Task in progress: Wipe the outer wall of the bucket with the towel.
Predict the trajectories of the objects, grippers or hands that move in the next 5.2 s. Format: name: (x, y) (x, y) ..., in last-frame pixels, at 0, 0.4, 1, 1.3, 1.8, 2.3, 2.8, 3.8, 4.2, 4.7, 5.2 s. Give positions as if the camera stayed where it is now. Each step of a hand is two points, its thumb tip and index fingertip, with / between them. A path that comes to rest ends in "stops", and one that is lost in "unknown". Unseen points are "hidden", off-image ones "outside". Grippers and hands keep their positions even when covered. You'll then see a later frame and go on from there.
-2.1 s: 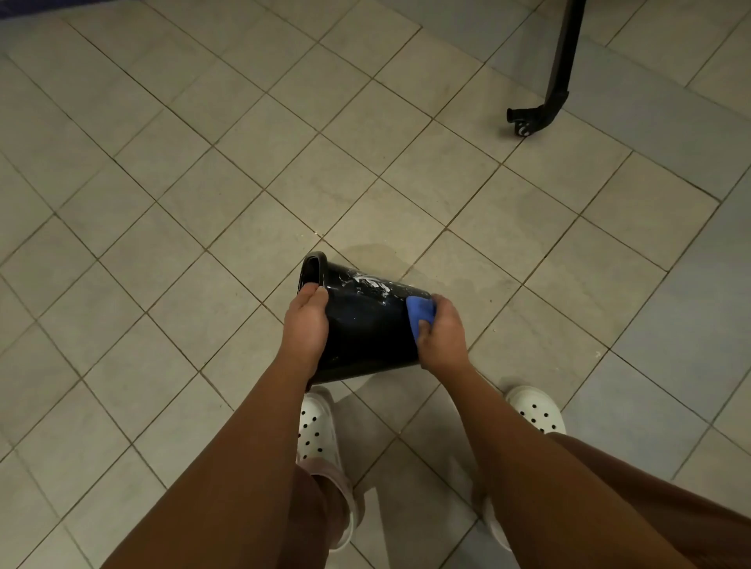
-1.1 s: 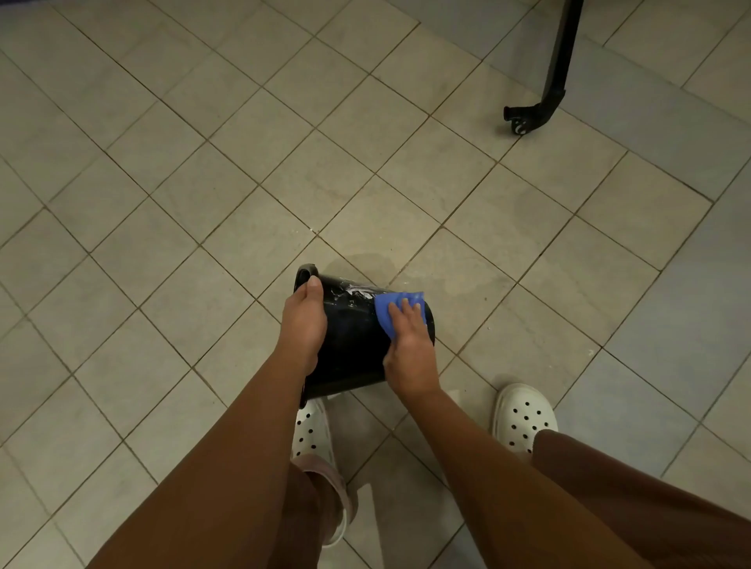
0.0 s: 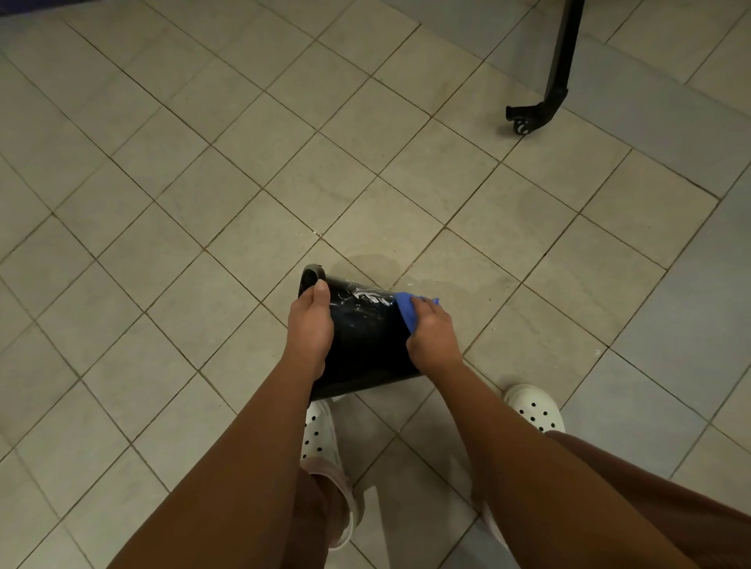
blue towel: (413, 311) (406, 311) (396, 323) (404, 322) (395, 311) (403, 316) (399, 312) (376, 305) (372, 306) (368, 303) (366, 294)
left hand: (319, 280)/(341, 288) (317, 280)/(337, 287) (313, 279)/(334, 287) (315, 277)/(334, 284) (320, 279)/(342, 287) (319, 280)/(342, 286) (326, 277)/(347, 287) (325, 281)/(352, 294) (327, 281)/(356, 298) (330, 278)/(356, 295) (336, 284)/(360, 292)
right hand: (417, 332)/(417, 295) (404, 334)/(406, 296) (397, 350)/(396, 305) (399, 347)/(408, 303) (390, 335)/(404, 291) (398, 339)/(410, 296) (393, 337)/(408, 290) (373, 321)/(373, 282) (364, 331)/(353, 301) (366, 328)/(353, 295) (367, 319)/(355, 282)

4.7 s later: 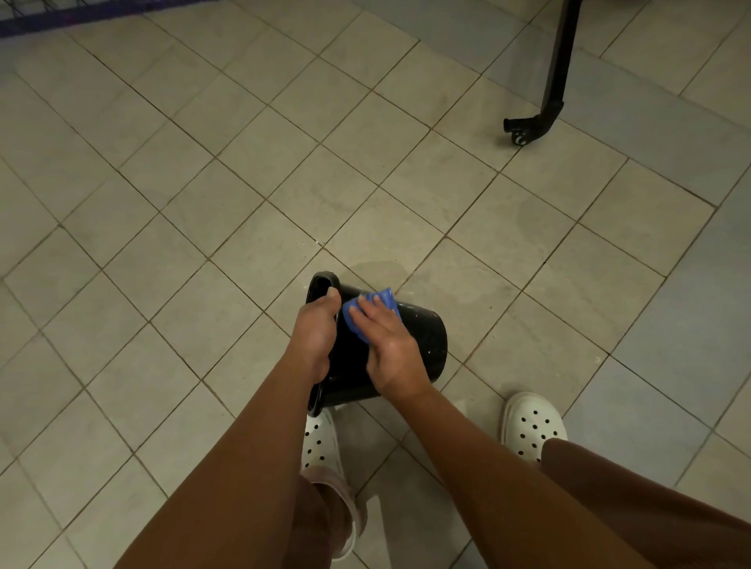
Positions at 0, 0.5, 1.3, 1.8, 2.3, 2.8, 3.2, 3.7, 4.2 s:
black plastic bucket: (374, 344) (375, 342) (374, 343) (372, 356) (369, 342) (364, 345) stops
blue towel: (370, 312) (368, 303) (371, 308) (381, 322) (401, 329) (401, 329) (415, 332) (419, 331) (418, 326)
left hand: (332, 288)/(358, 304) (338, 293)/(362, 301) (336, 298)/(359, 305) (331, 286)/(352, 314) (324, 291)/(343, 302) (319, 297)/(334, 303) (316, 297)/(329, 302) (316, 298)/(332, 301) (310, 301)/(323, 303)
right hand: (368, 337)/(355, 304) (369, 327)/(357, 291) (367, 329)/(361, 288) (379, 341)/(378, 321) (380, 362)/(382, 314) (387, 359)/(387, 314) (400, 351)/(406, 309) (404, 349)/(411, 308) (403, 342)/(408, 304)

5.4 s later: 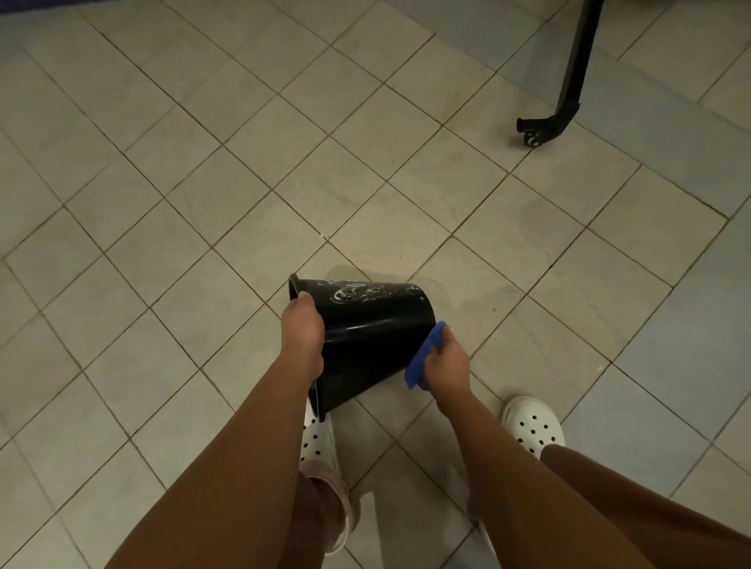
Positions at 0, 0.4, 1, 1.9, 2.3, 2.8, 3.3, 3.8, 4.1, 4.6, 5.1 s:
black plastic bucket: (360, 336) (365, 330) (369, 327) (373, 336) (373, 333) (373, 327) (369, 331) (372, 327) stops
blue towel: (426, 354) (425, 303) (396, 335) (407, 334) (416, 333) (427, 325) (431, 326) (430, 335) (430, 324) (428, 316) (433, 323)
left hand: (308, 299)/(315, 298) (310, 292)/(325, 295) (319, 294)/(338, 301) (321, 298)/(339, 304) (323, 297)/(342, 305) (324, 298)/(341, 305) (315, 283)/(329, 303) (319, 289)/(338, 302) stops
right hand: (432, 343)/(427, 330) (444, 294)/(435, 274) (413, 314)/(396, 297) (381, 352)/(395, 318) (402, 362)/(405, 321) (418, 345)/(416, 309) (413, 348)/(420, 322) (422, 369)/(436, 328) (419, 355)/(426, 308) (428, 344)/(439, 304) (422, 351)/(431, 304)

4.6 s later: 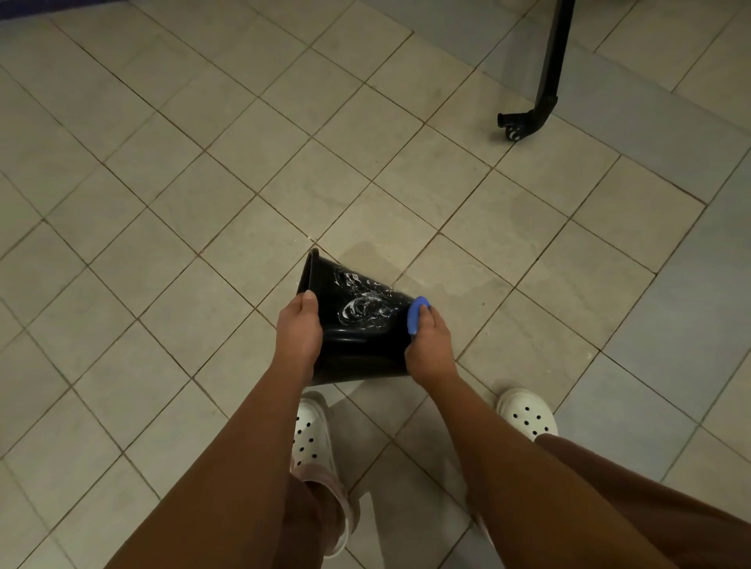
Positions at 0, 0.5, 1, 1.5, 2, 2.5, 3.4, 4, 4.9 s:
blue towel: (418, 314) (422, 321) (409, 319) (406, 315) (401, 312) (386, 316) (378, 324) (379, 320) (365, 319)
right hand: (418, 343)/(428, 302) (413, 349)/(420, 303) (401, 348)/(404, 301) (400, 344)/(401, 297) (395, 339)/(396, 293) (380, 343)/(380, 296) (365, 358)/(367, 309) (372, 347)/(371, 300) (360, 348)/(350, 305)

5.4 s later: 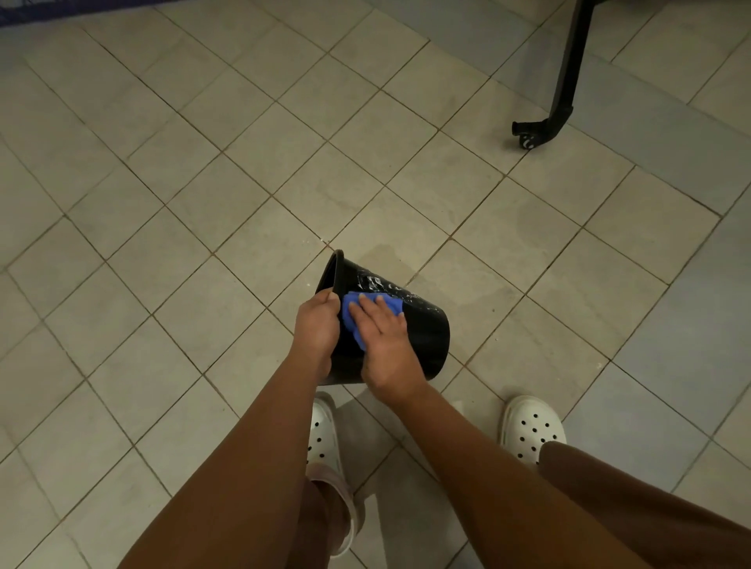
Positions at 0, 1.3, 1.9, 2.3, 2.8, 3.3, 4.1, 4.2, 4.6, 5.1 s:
black plastic bucket: (380, 326) (386, 338) (377, 325) (375, 326) (372, 326) (371, 323) stops
blue towel: (371, 317) (380, 320) (376, 314) (375, 319) (384, 319) (402, 316) (409, 332) (413, 322) (415, 328) (413, 333)
left hand: (335, 302)/(354, 306) (339, 289)/(357, 305) (331, 294)/(348, 309) (326, 295)/(344, 307) (321, 293)/(341, 301) (321, 292)/(339, 301) (316, 293)/(330, 296) stops
right hand: (365, 346)/(356, 296) (362, 353)/(365, 300) (368, 343)/(363, 291) (364, 351)/(359, 298) (373, 347)/(373, 297) (391, 343)/(394, 297) (390, 350)/(407, 309) (399, 344)/(410, 300) (398, 348)/(413, 305) (393, 353)/(411, 310)

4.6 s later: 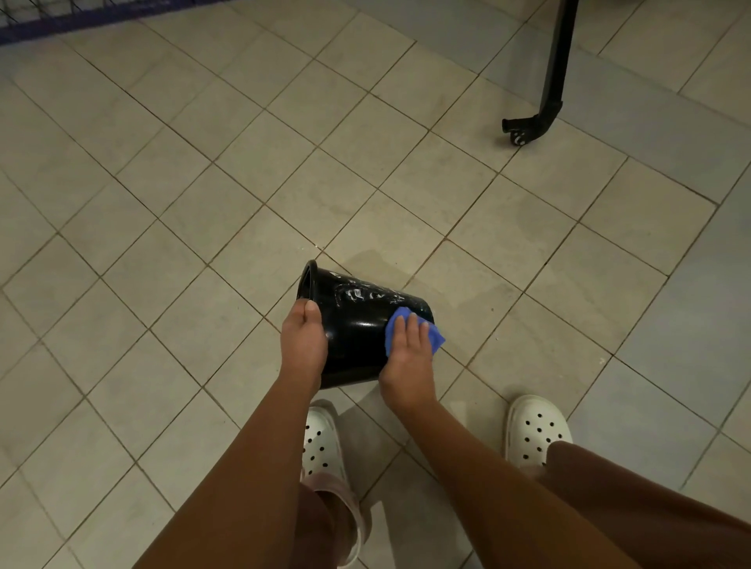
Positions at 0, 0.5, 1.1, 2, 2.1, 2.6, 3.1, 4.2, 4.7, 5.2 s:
blue towel: (413, 332) (412, 337) (417, 327) (403, 334) (414, 327) (411, 321) (417, 322) (395, 322) (393, 316) (378, 317)
left hand: (308, 304)/(326, 309) (307, 305)/(325, 307) (308, 307)/(326, 314) (309, 300)/(322, 303) (308, 300)/(321, 301) (312, 301)/(326, 308) (310, 301)/(326, 309) (310, 298)/(329, 301) (315, 296)/(331, 303) (322, 300)/(343, 307)
right hand: (396, 353)/(409, 308) (392, 358)/(408, 314) (393, 353)/(408, 305) (387, 361)/(394, 313) (400, 356)/(410, 306) (400, 345)/(407, 300) (406, 348)/(413, 305) (384, 348)/(389, 298) (378, 346)/(389, 291) (379, 343)/(372, 298)

